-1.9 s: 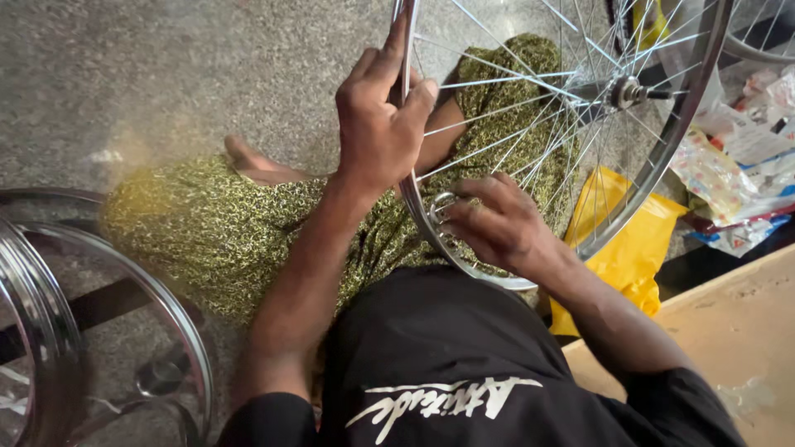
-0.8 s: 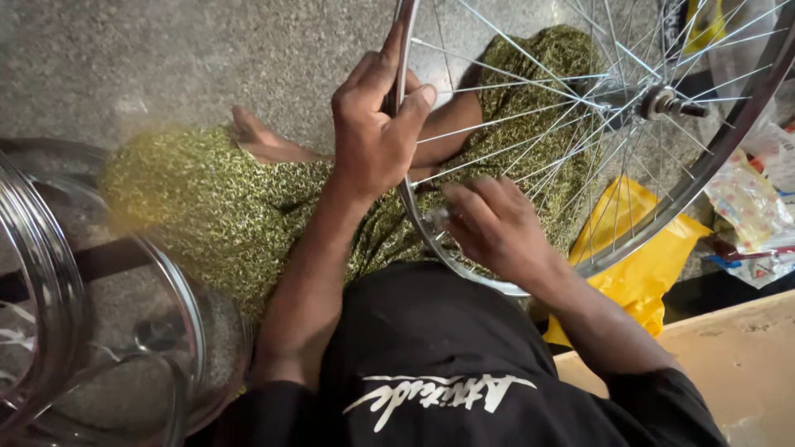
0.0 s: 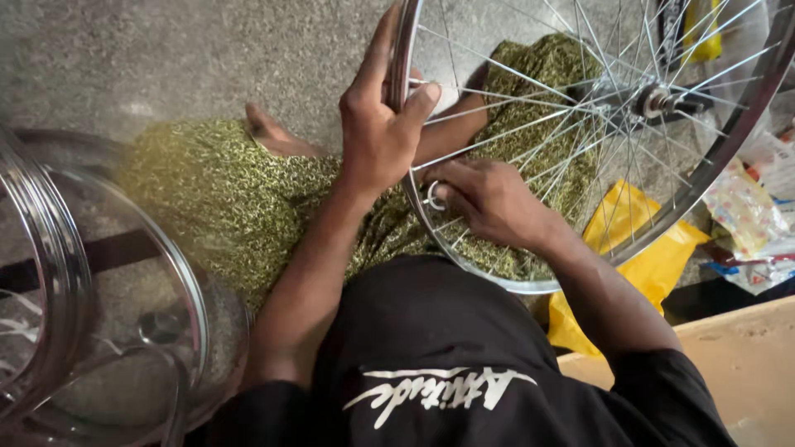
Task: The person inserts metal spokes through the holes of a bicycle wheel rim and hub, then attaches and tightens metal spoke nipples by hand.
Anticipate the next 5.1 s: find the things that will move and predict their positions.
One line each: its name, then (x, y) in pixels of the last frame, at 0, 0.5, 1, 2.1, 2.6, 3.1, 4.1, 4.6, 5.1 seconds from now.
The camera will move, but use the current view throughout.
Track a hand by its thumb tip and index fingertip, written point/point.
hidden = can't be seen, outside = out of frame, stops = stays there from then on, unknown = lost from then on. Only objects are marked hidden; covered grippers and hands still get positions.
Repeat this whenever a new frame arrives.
spoked bicycle wheel: (619, 103) (617, 103) (604, 99) (600, 93) (612, 90) (600, 88) (606, 89) (611, 102) (614, 102)
round metal spoke wrench: (437, 195) (438, 206) (438, 206) (433, 204) (432, 213) (433, 206) (425, 184) (436, 193) (439, 197)
left hand: (429, 88)/(392, 16) (433, 88)/(404, 17) (429, 99)/(400, 31) (415, 103)/(389, 44) (414, 105)/(385, 44) (410, 105)/(383, 46) (423, 93)/(391, 28) (435, 89)/(412, 16) (437, 91)/(414, 20)
right hand: (441, 195)/(434, 182) (444, 207)/(437, 185) (440, 202)/(442, 194) (442, 219)/(449, 199) (441, 196)/(435, 184) (442, 237)/(432, 201) (433, 191)/(431, 176) (446, 192)/(440, 172) (440, 196)/(439, 173)

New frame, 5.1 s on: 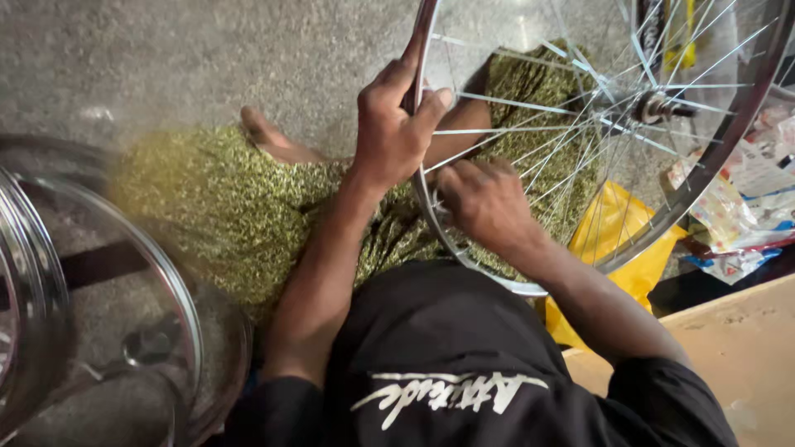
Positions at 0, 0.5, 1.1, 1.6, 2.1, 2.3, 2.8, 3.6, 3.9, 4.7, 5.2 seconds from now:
spoked bicycle wheel: (624, 109) (626, 111) (629, 115) (624, 118) (626, 101) (621, 101) (625, 95) (611, 100) (610, 99) (605, 104) (612, 105)
round metal spoke wrench: (442, 202) (442, 205) (444, 213) (442, 219) (439, 194) (432, 199) (437, 203) (430, 203) (433, 211) (432, 204) (432, 200)
left hand: (445, 96)/(424, 24) (443, 95)/(426, 29) (441, 110)/(429, 56) (446, 74)/outside (424, 92)/(403, 30) (428, 89)/(404, 19) (432, 84)/(408, 22) (420, 95)/(396, 31) (417, 97)/(394, 32) (422, 99)/(395, 38) (427, 98)/(404, 32)
right hand: (443, 201)/(443, 178) (444, 206)/(444, 188) (451, 206)/(448, 191) (452, 234)/(451, 217) (451, 199)/(441, 182) (450, 217)/(448, 200) (447, 198)/(439, 178) (442, 203)/(429, 180) (445, 224)/(433, 197) (455, 229)/(442, 214) (440, 223)/(445, 214)

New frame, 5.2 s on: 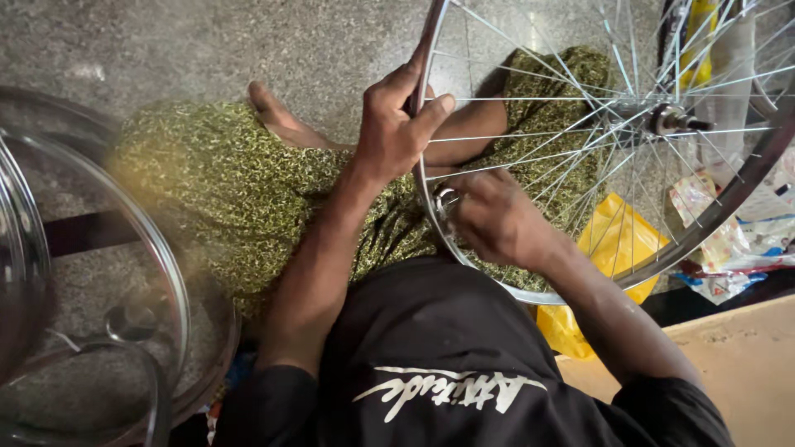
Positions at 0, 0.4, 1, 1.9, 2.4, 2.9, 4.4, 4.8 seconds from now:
round metal spoke wrench: (447, 201) (445, 214) (462, 231) (454, 210) (455, 222) (459, 216) (448, 223) (463, 193)
left hand: (449, 101)/(431, 34) (445, 102)/(429, 36) (449, 95)/(425, 12) (457, 110)/(441, 40) (462, 110)/(454, 58) (458, 114)/(445, 52) (450, 103)/(426, 27) (441, 104)/(422, 32)
right hand: (452, 224)/(459, 215) (460, 222)/(449, 191) (458, 235)/(462, 227) (457, 226)/(456, 200) (464, 217)/(458, 193) (465, 235)/(463, 228) (452, 227)/(447, 208) (475, 203)/(468, 196)

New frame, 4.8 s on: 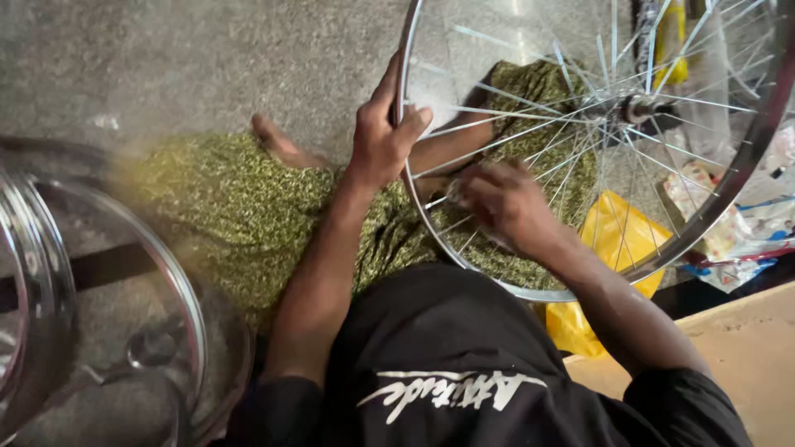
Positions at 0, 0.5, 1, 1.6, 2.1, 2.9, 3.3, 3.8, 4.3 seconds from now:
round metal spoke wrench: (456, 195) (443, 205) (443, 208) (436, 212) (435, 202) (433, 191) stops
right hand: (468, 204)/(461, 198) (451, 214)/(444, 182) (452, 213)/(445, 183) (443, 209)/(441, 186) (445, 201)/(441, 184) (449, 193)/(437, 169) (441, 188)/(433, 167) (441, 206)/(434, 177) (442, 192)/(437, 179)

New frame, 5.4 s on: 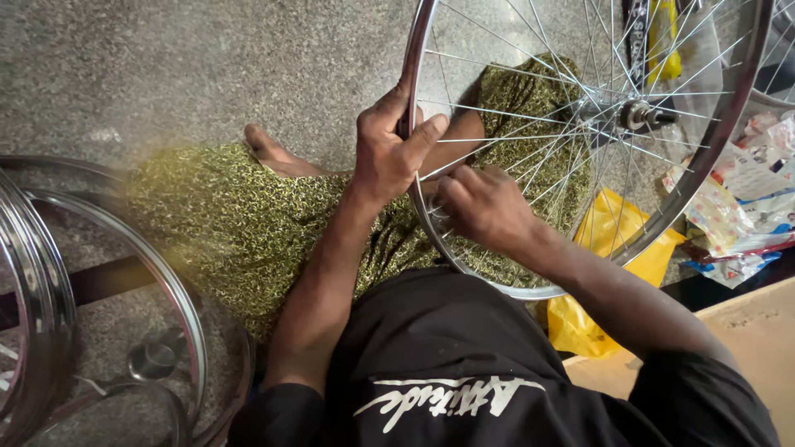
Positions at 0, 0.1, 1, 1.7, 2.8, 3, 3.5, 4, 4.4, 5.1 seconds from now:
spoked bicycle wheel: (606, 117) (610, 118) (602, 110) (602, 108) (598, 102) (596, 101) (601, 102) (598, 97) (591, 81) (583, 73)
round metal spoke wrench: (439, 211) (435, 205) (442, 204) (433, 209) (423, 199) (418, 205) (424, 208) (423, 205) (419, 199) (426, 204)
left hand: (439, 118)/(427, 64) (439, 116)/(431, 63) (436, 118)/(427, 75) (427, 121)/(408, 63) (404, 113)/(379, 49) (404, 112)/(376, 46) (406, 110)/(379, 48) (409, 109)/(380, 44) (403, 106)/(378, 42) (415, 59)/outside
right hand: (440, 201)/(439, 186) (444, 194)/(440, 184) (465, 217)/(435, 190) (442, 205)/(431, 186) (430, 201)/(433, 189) (433, 211)/(422, 186) (436, 232)/(420, 190) (434, 222)/(424, 196) (431, 209)/(425, 185) (437, 205)/(431, 188)

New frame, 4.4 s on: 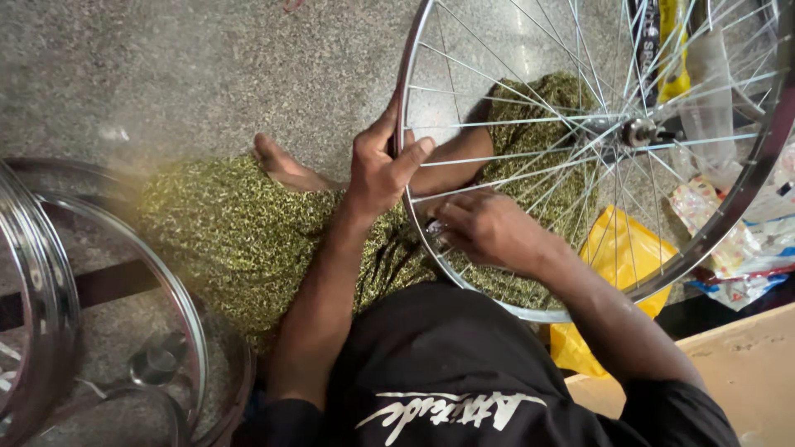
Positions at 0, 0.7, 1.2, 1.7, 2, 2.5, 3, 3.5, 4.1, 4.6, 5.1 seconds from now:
spoked bicycle wheel: (609, 133) (602, 125) (595, 116) (596, 115) (596, 114) (589, 112) stops
round metal spoke wrench: (436, 230) (439, 232) (440, 226) (441, 212) (443, 226) (458, 192) (433, 187) (437, 205) (437, 198) (436, 204) (431, 209)
left hand: (427, 142)/(408, 81) (441, 98)/(423, 42) (438, 96)/(424, 40) (435, 94)/(424, 33) (436, 93)/(422, 29) (431, 88)/(415, 28) (435, 91)/(416, 32) (436, 93)/(420, 35) (439, 93)/(420, 36) (432, 97)/(416, 43) (429, 96)/(411, 48)
right hand: (447, 240)/(444, 218) (450, 233)/(445, 217) (457, 230)/(451, 215) (454, 232)/(440, 224) (457, 239)/(445, 214) (455, 207)/(459, 200) (453, 218)/(440, 197) (448, 212)/(445, 182) (442, 224)/(439, 204) (447, 223)/(444, 200) (442, 228)/(434, 197)

